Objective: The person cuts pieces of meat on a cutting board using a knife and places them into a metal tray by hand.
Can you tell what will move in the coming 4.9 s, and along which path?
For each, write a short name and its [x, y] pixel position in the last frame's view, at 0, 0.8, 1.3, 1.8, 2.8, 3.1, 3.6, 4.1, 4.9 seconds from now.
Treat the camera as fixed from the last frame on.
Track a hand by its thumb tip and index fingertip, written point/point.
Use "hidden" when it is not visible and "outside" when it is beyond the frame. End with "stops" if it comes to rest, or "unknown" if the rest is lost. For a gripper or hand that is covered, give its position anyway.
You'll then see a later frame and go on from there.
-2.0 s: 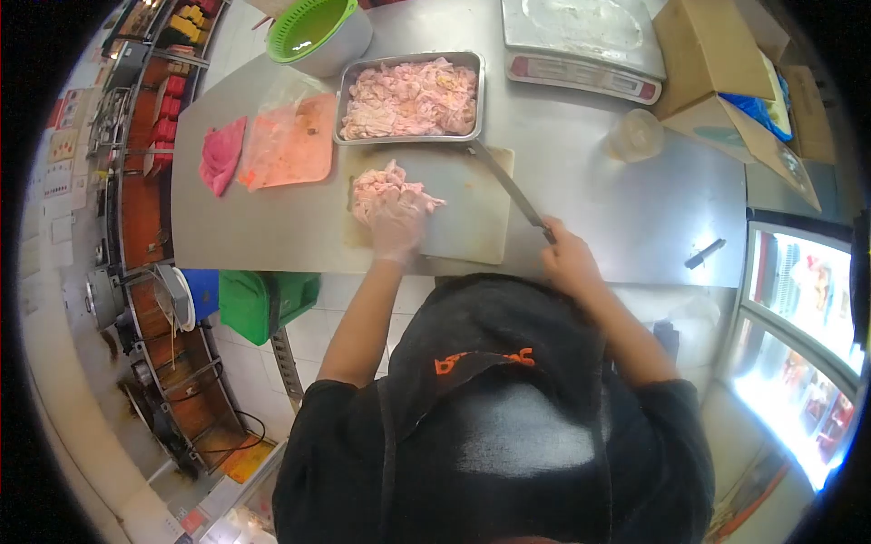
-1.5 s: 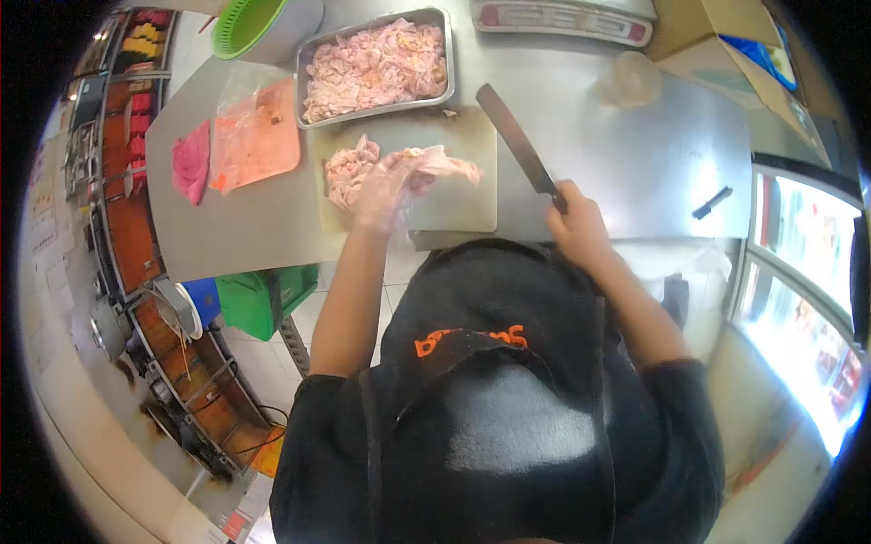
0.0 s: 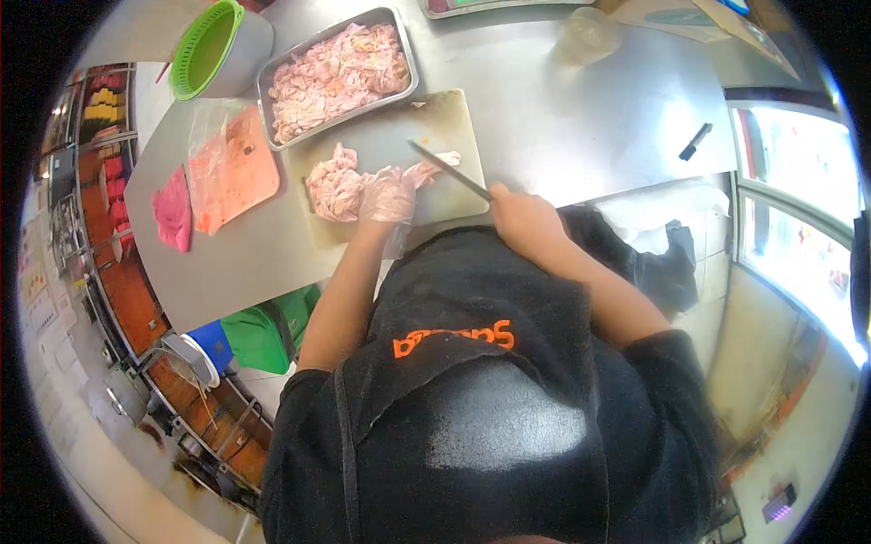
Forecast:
large knife with wooden handle: [468, 184] [456, 187] [413, 156] [444, 170] [458, 158] [523, 160] [525, 169] [513, 168] [503, 162]
strip of raw pink meat: [425, 171] [427, 177] [445, 229] [412, 164] [415, 160] [452, 143] [366, 108] hidden hidden
left hand: [408, 178]/[401, 184] [420, 189]/[414, 190] [435, 229]/[433, 229] [407, 179]/[411, 193] [405, 177]/[403, 158] [434, 160]/[443, 137] [376, 111]/[384, 108] [368, 178]/[348, 160] [363, 143]/[372, 140]
right hand: [502, 208]/[505, 203] [488, 213]/[487, 206] [448, 179]/[445, 166] [479, 200]/[477, 191] [485, 187]/[487, 177] [535, 191]/[541, 180] [540, 200]/[546, 190] [530, 196]/[534, 183] [523, 194]/[526, 183]

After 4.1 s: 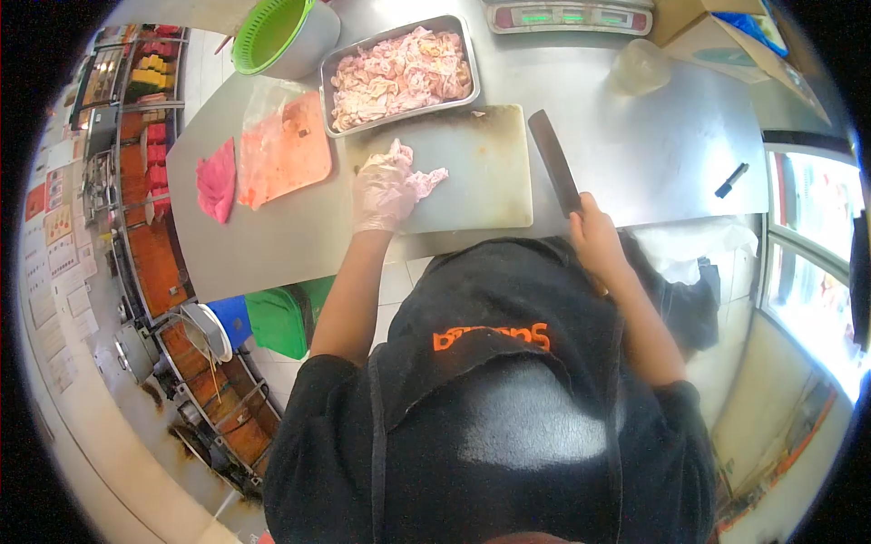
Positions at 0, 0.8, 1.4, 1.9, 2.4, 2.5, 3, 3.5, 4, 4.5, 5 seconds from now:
large knife with wooden handle: [563, 185] [555, 179] [538, 188] [524, 182] [502, 194] [490, 183] [515, 159] [521, 188] [474, 186] [503, 178] [492, 195]
broad piece of raw pink meat: hidden [456, 159] [486, 167] [485, 170] [482, 174] [480, 178] [476, 198] [473, 175] [470, 185] [468, 173] [468, 170]
left hand: [423, 177]/[405, 156] [429, 139]/[437, 139] [449, 190]/[452, 182] [481, 189]/[472, 192] [486, 202]/[484, 199] [486, 212]/[486, 208] [470, 194]/[480, 167] [452, 188]/[455, 193] [463, 202]/[459, 198] [471, 178]/[462, 199] [460, 177]/[449, 203]
right hand: [575, 214]/[580, 203] [569, 212]/[573, 201] [562, 220]/[562, 212] [553, 220]/[552, 211] [528, 215]/[528, 209] [514, 201]/[513, 193] [537, 193]/[536, 185] [547, 227]/[546, 219] [505, 214]/[504, 204] [531, 210]/[531, 202] [529, 223]/[526, 215]

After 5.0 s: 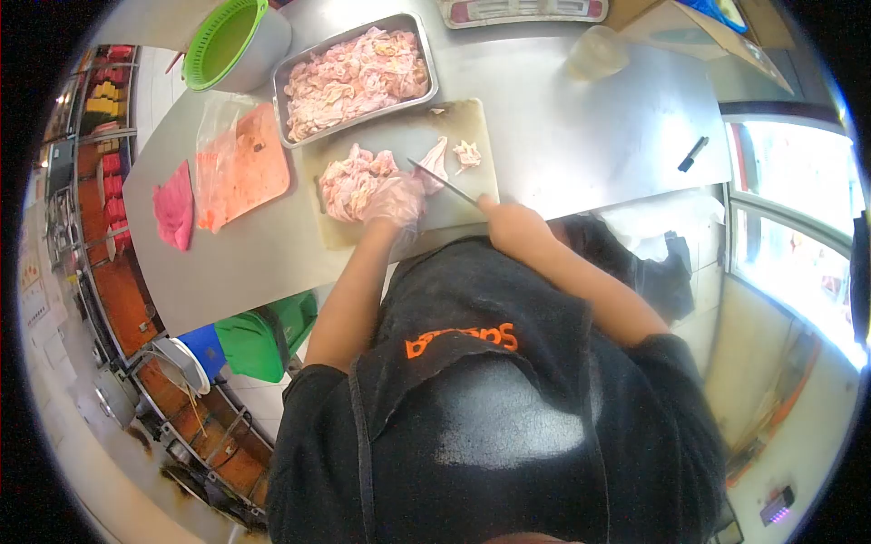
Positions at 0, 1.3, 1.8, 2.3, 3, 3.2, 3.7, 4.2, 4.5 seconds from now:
large knife with wooden handle: [459, 192] [546, 175] [554, 170] [535, 174] [499, 170] [479, 187] [486, 170] [481, 184] [475, 184]
broad piece of raw pink meat: [430, 169] [444, 175] [341, 97] hidden hidden hidden hidden hidden hidden
left hand: [423, 177]/[414, 204] [445, 191]/[453, 177] [363, 109]/[358, 93] [396, 162]/[386, 172] [441, 171]/[431, 184] [436, 173]/[431, 180] [438, 184]/[426, 188] [451, 179]/[433, 180] [451, 179]/[440, 187]
right hand: [499, 215]/[495, 209] [559, 207]/[564, 199] [564, 200]/[570, 189] [549, 205]/[554, 192] [526, 204]/[522, 196] [516, 210]/[511, 201] [519, 206]/[516, 195] [517, 214]/[513, 204] [509, 217]/[507, 208]

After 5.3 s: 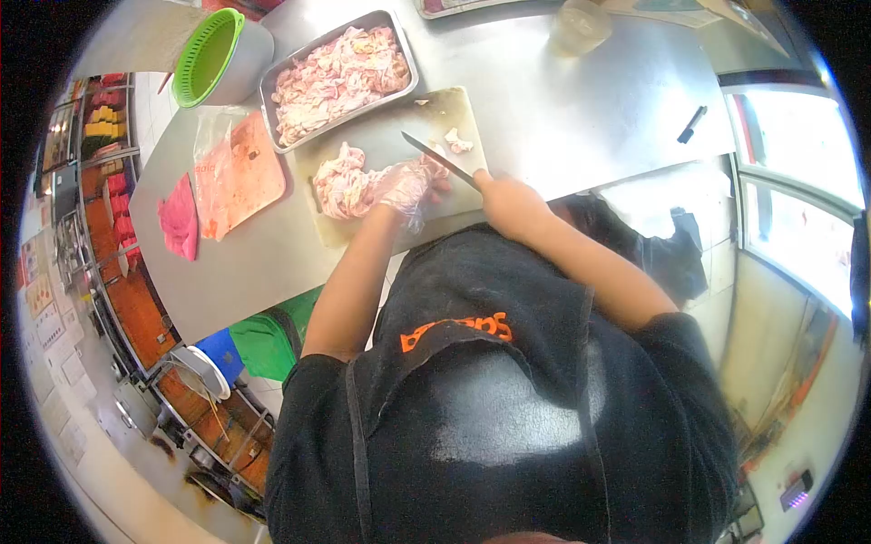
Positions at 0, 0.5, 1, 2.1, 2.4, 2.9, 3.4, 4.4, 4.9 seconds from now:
large knife with wooden handle: [456, 170] [458, 180] [409, 154] [458, 158] [449, 179] [428, 157] [522, 154] stops
strip of raw pink meat: [434, 173] [431, 162] [424, 172] [430, 155] [430, 157] [422, 185] [454, 136] hidden hidden
left hand: [436, 163]/[443, 174] [430, 173]/[427, 176] [429, 186]/[418, 189] [424, 177]/[413, 184] [424, 179]/[416, 186] [437, 191]/[425, 187] [452, 153]/[463, 134] [354, 154]/[352, 165] [316, 166]/[313, 165]
right hand: [493, 192]/[490, 185] [495, 205]/[492, 197] [441, 176]/[440, 169] [495, 194]/[492, 185] [486, 203]/[483, 195] [459, 177]/[456, 171] [539, 184]/[545, 176] stops

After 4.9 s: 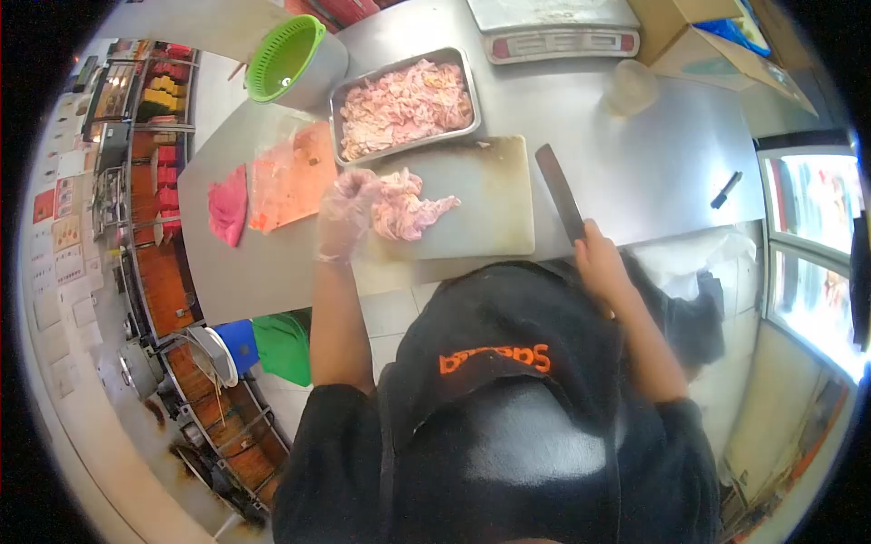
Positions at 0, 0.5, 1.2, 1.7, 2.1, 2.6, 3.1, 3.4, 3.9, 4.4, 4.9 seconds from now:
large knife with wooden handle: [568, 211] [555, 212] [518, 217] [550, 202] [554, 206] [523, 209] [533, 205] [534, 206] [528, 207] [518, 207] [504, 187]
long piece of raw pink meat: [367, 188] [478, 193] [466, 200] [456, 201] [450, 199] [484, 195] [468, 190] [461, 198] [469, 204] [488, 199] [454, 220]
left hand: [379, 185]/[376, 184] [468, 208]/[464, 214] [450, 220]/[444, 213] [441, 203]/[432, 197] [457, 204]/[442, 207] [490, 198]/[472, 203] [445, 199]/[435, 193] [433, 209]/[424, 196] [445, 219]/[438, 218] [478, 220]/[470, 225] [465, 217]/[470, 224]
right hand: [580, 242]/[585, 233] [571, 242]/[574, 234] [549, 241]/[550, 235] [574, 234]/[572, 226] [580, 240]/[577, 232] [556, 242]/[551, 234] [559, 238]/[560, 232] [562, 242]/[560, 234] [560, 245]/[558, 232] [544, 240]/[545, 232] [530, 219]/[530, 213]

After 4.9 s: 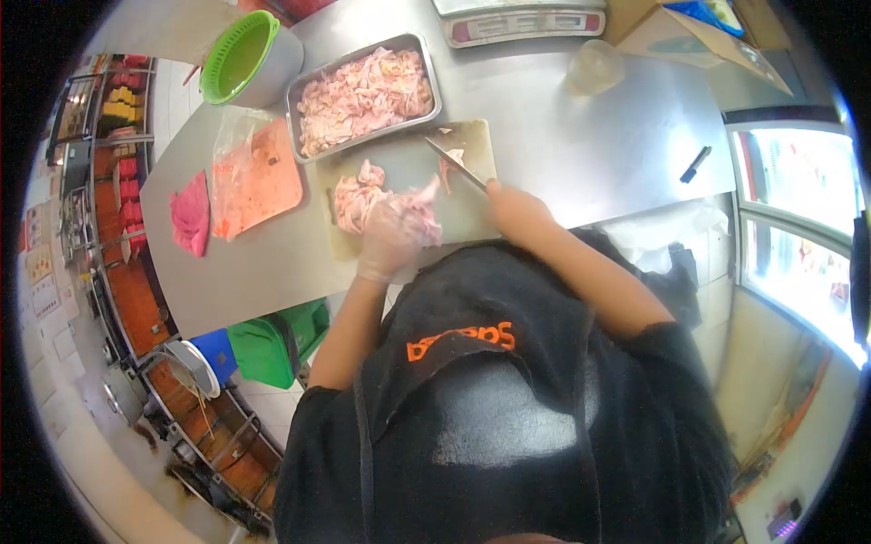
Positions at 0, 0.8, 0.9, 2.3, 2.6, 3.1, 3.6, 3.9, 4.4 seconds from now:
large knife with wooden handle: [468, 173] [520, 185] [526, 187] [506, 191] [507, 213] [531, 199] [496, 188] [494, 185] [497, 192]
long piece of raw pink meat: [419, 211] [451, 160] [422, 134] hidden hidden hidden hidden hidden hidden
left hand: [430, 207]/[436, 213] [456, 164]/[449, 166] [431, 137]/[434, 139] [412, 190]/[402, 193] [359, 170]/[368, 177] [449, 189]/[452, 192] [442, 192]/[430, 205] [433, 198]/[419, 206] [472, 176]/[452, 175]
right hand: [497, 203]/[497, 197] [539, 217]/[544, 209] [543, 218]/[547, 209] [530, 218]/[531, 210] [531, 230]/[527, 222] [557, 229]/[555, 217] [528, 215]/[527, 206] stops

